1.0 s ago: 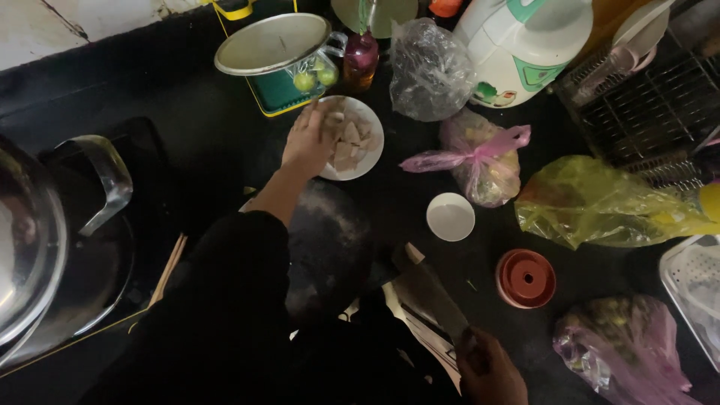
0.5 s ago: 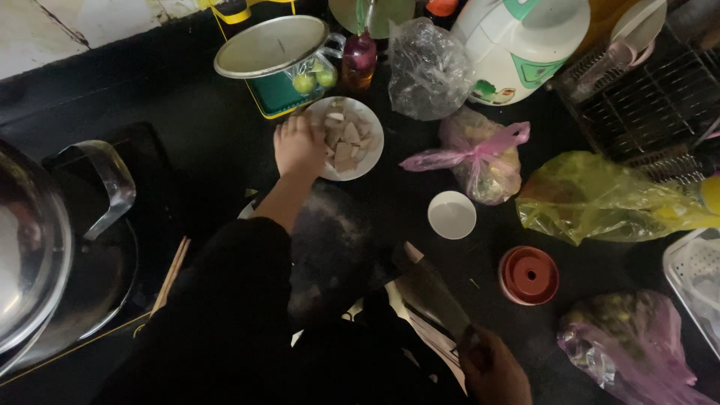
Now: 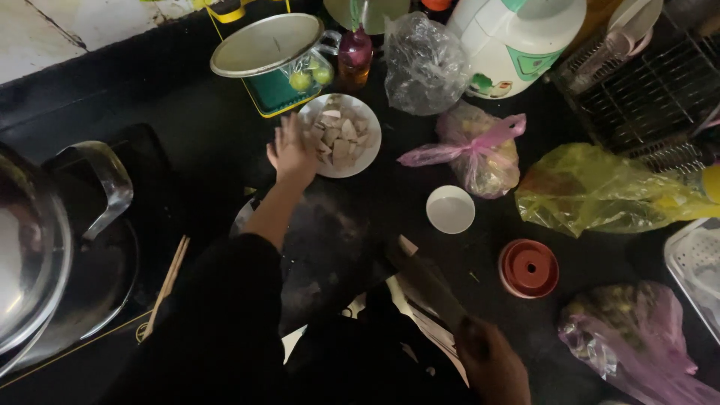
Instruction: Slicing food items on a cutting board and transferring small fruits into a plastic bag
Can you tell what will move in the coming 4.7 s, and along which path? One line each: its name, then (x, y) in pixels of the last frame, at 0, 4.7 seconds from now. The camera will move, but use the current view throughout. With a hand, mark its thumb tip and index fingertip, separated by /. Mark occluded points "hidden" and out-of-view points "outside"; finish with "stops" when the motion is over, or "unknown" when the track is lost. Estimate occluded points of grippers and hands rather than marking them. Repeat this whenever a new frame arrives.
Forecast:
cleaver with wooden handle: (436, 298) (319, 372)
pink plastic bag of small dark fruits: (630, 340) outside
left hand: (306, 131)/(295, 113) outside
right hand: (459, 345)/(470, 323) outside

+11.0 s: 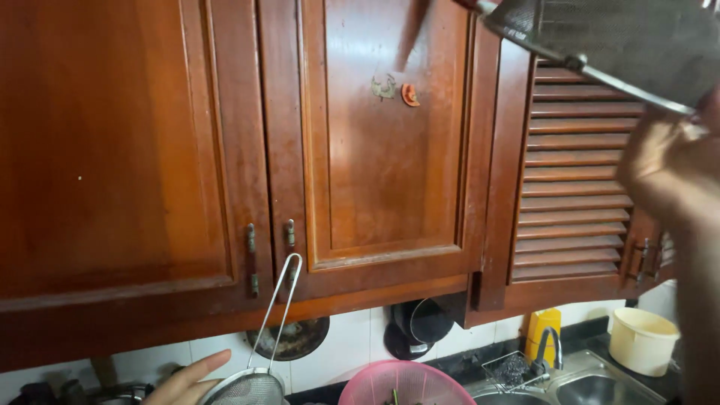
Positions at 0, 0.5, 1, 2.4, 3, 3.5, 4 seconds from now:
small mesh strainer with wire handle: hidden (237, 383) outside outside outside outside outside
large metal mesh sieve: (619, 47) (498, 141) hidden hidden hidden hidden hidden
right hand: (709, 76)/(688, 68) (543, 191)/(533, 181) outside outside outside outside outside

